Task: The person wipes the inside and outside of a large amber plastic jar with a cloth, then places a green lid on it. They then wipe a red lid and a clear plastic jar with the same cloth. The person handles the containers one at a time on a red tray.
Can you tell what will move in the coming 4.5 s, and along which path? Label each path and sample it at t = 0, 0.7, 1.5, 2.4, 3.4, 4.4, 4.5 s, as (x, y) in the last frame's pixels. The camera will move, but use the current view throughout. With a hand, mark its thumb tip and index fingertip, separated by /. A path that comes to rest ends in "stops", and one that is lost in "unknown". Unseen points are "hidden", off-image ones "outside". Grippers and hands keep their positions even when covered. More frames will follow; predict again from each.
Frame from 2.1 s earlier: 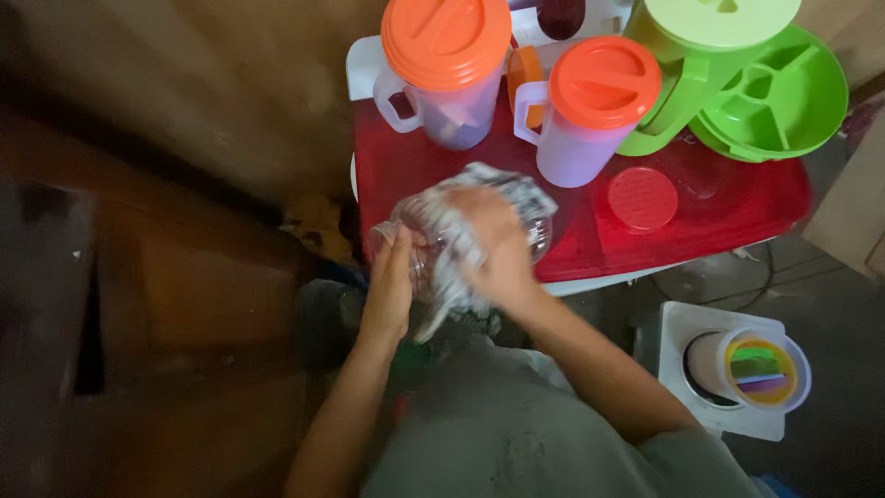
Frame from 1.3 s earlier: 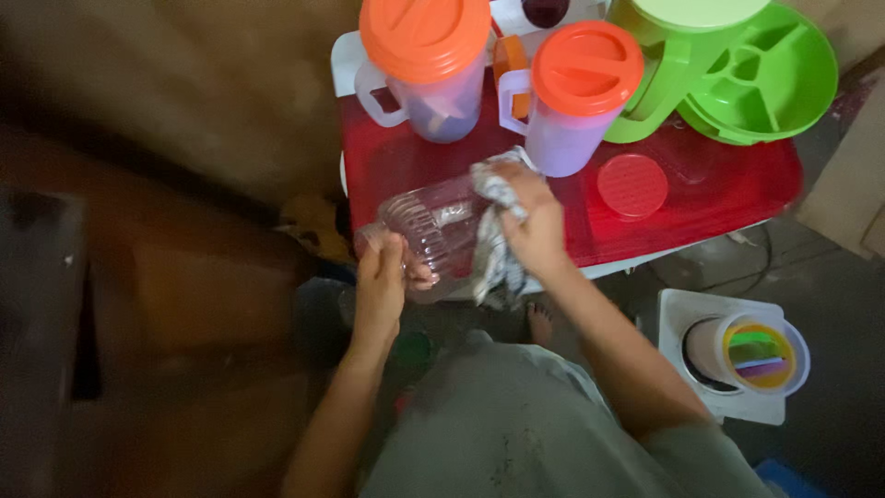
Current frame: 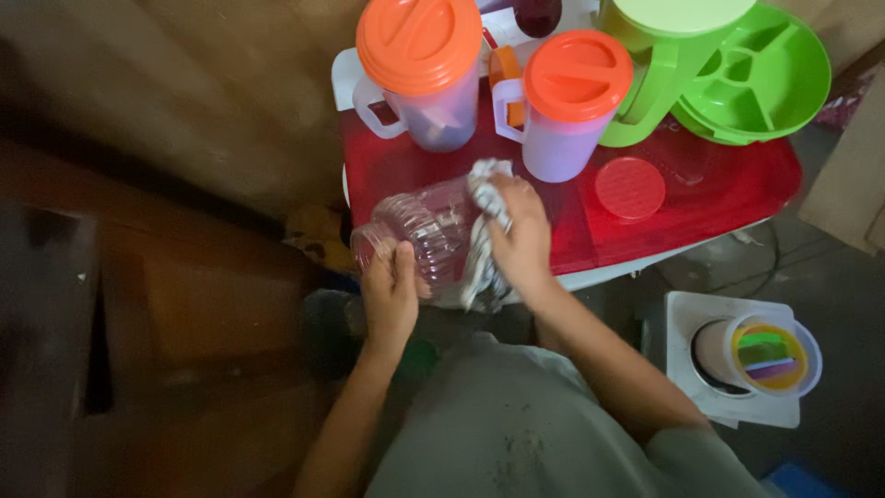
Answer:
clear ribbed plastic jar: (440, 235) (447, 241) (461, 239) (469, 235) (455, 239) stops
white checked cloth: (485, 232) (499, 243) (437, 236) (490, 239) (517, 244) (472, 242) (466, 241)
left hand: (407, 249)/(417, 252) (401, 252)/(434, 264) (413, 269)/(424, 275) (453, 238)/(448, 249) (429, 237)/(439, 266) (434, 243)/(435, 258) (435, 243)/(433, 258)
right hand: (492, 220)/(490, 178) (505, 218)/(499, 188) (427, 245)/(418, 201) (469, 252)/(465, 211) (518, 206)/(520, 179) (460, 257)/(461, 212) (457, 261)/(447, 216)

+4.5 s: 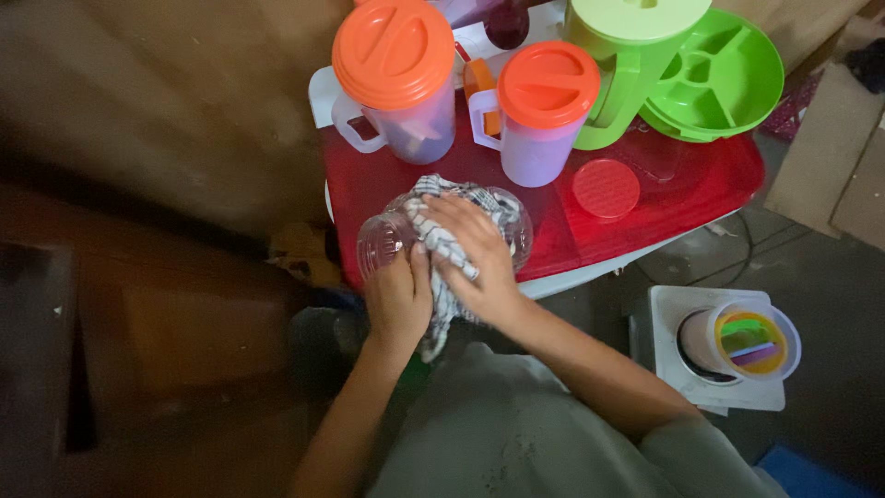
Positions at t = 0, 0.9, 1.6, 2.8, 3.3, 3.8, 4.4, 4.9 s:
clear ribbed plastic jar: (442, 239) (441, 240) (430, 239) (438, 236) (455, 226) (470, 221) (492, 206) (491, 198)
white checked cloth: (451, 242) (481, 247) (474, 243) (511, 242) (517, 219) (489, 211) (522, 209) (523, 210)
left hand: (421, 246)/(420, 262) (437, 244)/(434, 265) (414, 237)/(423, 258) (414, 229)/(425, 253) (445, 209)/(456, 232) (469, 225)/(464, 250) (504, 185)/(488, 208) (540, 190)/(501, 198)
right hand: (443, 262)/(431, 218) (480, 214)/(479, 194) (469, 223)/(475, 186) (516, 190)/(512, 182) (513, 239)/(511, 194) (481, 229)/(464, 172) (521, 240)/(516, 185) (502, 166)/(485, 139)

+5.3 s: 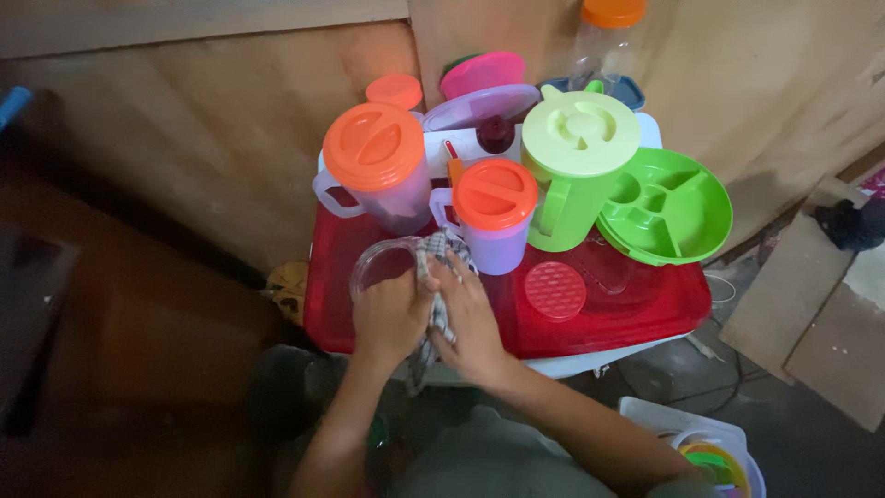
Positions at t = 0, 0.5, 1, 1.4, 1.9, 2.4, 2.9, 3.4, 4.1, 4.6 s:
clear ribbed plastic jar: (412, 279) (400, 278) (399, 274) (382, 280) (371, 288) (374, 302) (371, 286) (367, 290) (376, 284) (381, 291)
white checked cloth: (437, 293) (424, 280) (417, 282) (400, 280) (396, 304) (417, 300) (401, 282) (393, 286) (382, 269) (383, 297)
left hand: (436, 276)/(428, 282) (421, 256)/(413, 262) (393, 279)/(385, 302) (368, 279)/(371, 302) (369, 298)/(368, 310) (393, 325)/(377, 331) (387, 304)/(380, 313) (356, 296)/(357, 322) (360, 312)/(366, 308) (369, 328)/(365, 326)
right hand: (434, 324)/(429, 265) (406, 339)/(415, 263) (399, 323)/(408, 250) (380, 342)/(381, 280) (382, 267)/(376, 234) (398, 265)/(384, 240) (390, 296)/(390, 255) (393, 302)/(393, 264) (362, 311)/(365, 261) (367, 269)/(368, 234)

